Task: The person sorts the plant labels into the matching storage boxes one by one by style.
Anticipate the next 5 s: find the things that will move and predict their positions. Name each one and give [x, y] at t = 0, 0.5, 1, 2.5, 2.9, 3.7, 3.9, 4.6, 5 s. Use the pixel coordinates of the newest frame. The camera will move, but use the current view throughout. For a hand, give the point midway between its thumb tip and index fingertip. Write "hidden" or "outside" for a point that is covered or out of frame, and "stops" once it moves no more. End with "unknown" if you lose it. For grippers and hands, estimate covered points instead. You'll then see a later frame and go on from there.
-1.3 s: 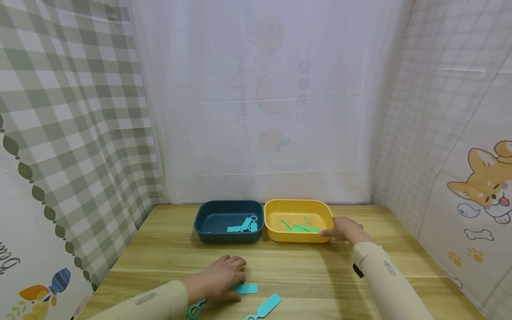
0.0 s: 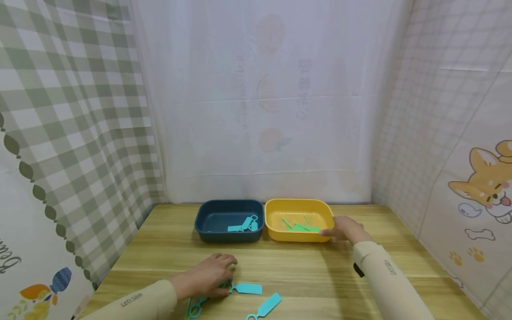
teal ring-loop plant tag: [243, 288] [244, 280] [244, 269] [226, 220] [222, 213] [220, 213] [220, 217] [222, 223] [222, 223]
left hand: [233, 292] [234, 283] [236, 272] [219, 227] [215, 222] [214, 223] [215, 222] [217, 223] [220, 226]

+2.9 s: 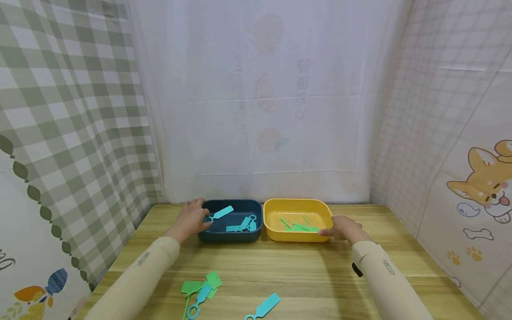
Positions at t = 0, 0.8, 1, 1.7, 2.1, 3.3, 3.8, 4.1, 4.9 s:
teal ring-loop plant tag: [264, 308] [264, 308] [264, 308] [264, 308] [264, 308] [264, 308] [264, 308] [265, 302] [263, 290]
left hand: [213, 223] [212, 223] [213, 223] [215, 223] [219, 226] [252, 270] [258, 314] [259, 307] [252, 296]

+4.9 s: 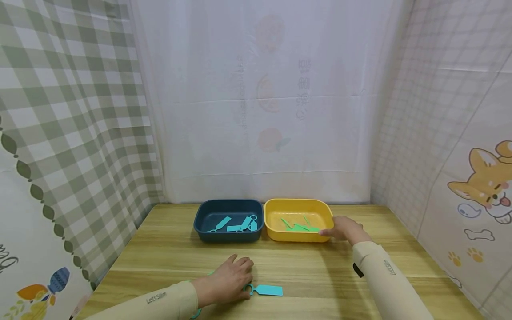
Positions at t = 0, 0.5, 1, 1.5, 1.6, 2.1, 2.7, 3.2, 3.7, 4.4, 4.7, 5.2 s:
teal ring-loop plant tag: [264, 290] [264, 290] [264, 290] [264, 290] [264, 288] [264, 280] [259, 261] [251, 245] [242, 231] [229, 216] [226, 216] [228, 224]
left hand: [253, 295] [252, 295] [251, 295] [251, 294] [251, 292] [252, 282] [248, 265] [241, 252] [233, 239] [221, 226] stops

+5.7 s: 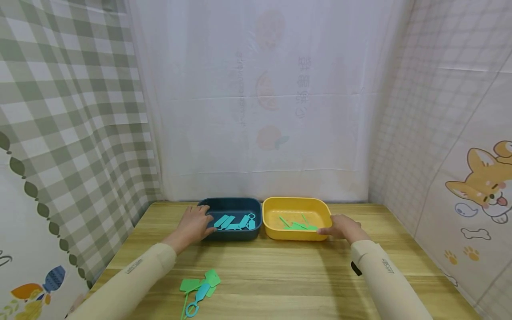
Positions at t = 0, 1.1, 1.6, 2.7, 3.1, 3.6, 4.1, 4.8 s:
green T-shaped plant label: [211, 278] [211, 278] [211, 278] [214, 276] [216, 274] [218, 269] [224, 260] [244, 238]
left hand: [217, 227] [204, 287] [204, 284] [214, 286] [215, 283] [216, 277] [224, 267] [244, 245]

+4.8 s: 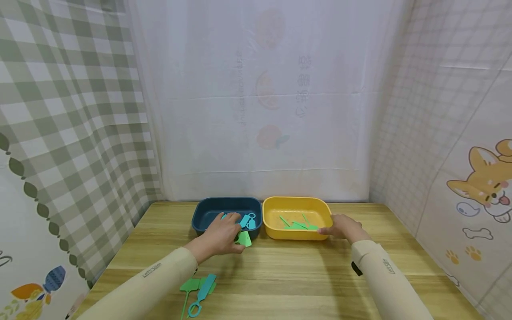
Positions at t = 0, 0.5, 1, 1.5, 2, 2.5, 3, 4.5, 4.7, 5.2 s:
green T-shaped plant label: [244, 238] [255, 224] [274, 216] [284, 217] [287, 227] stops
left hand: [244, 245] [257, 229] [276, 222] [285, 223] [284, 219] [275, 218] [264, 221] [208, 288] [208, 291] [224, 288]

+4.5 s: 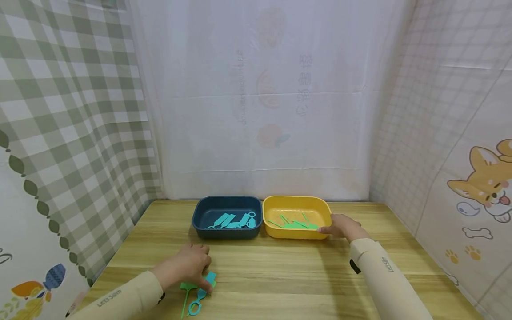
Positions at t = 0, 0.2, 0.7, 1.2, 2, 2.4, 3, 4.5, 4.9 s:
teal ring-loop plant tag: [202, 292] [202, 292] [211, 285] [217, 283] [218, 275] [219, 265] [219, 242] [216, 217] [217, 217]
left hand: [209, 286] [209, 290] [225, 287] [216, 290] [222, 281] [223, 270] [222, 247] [216, 221] [218, 221]

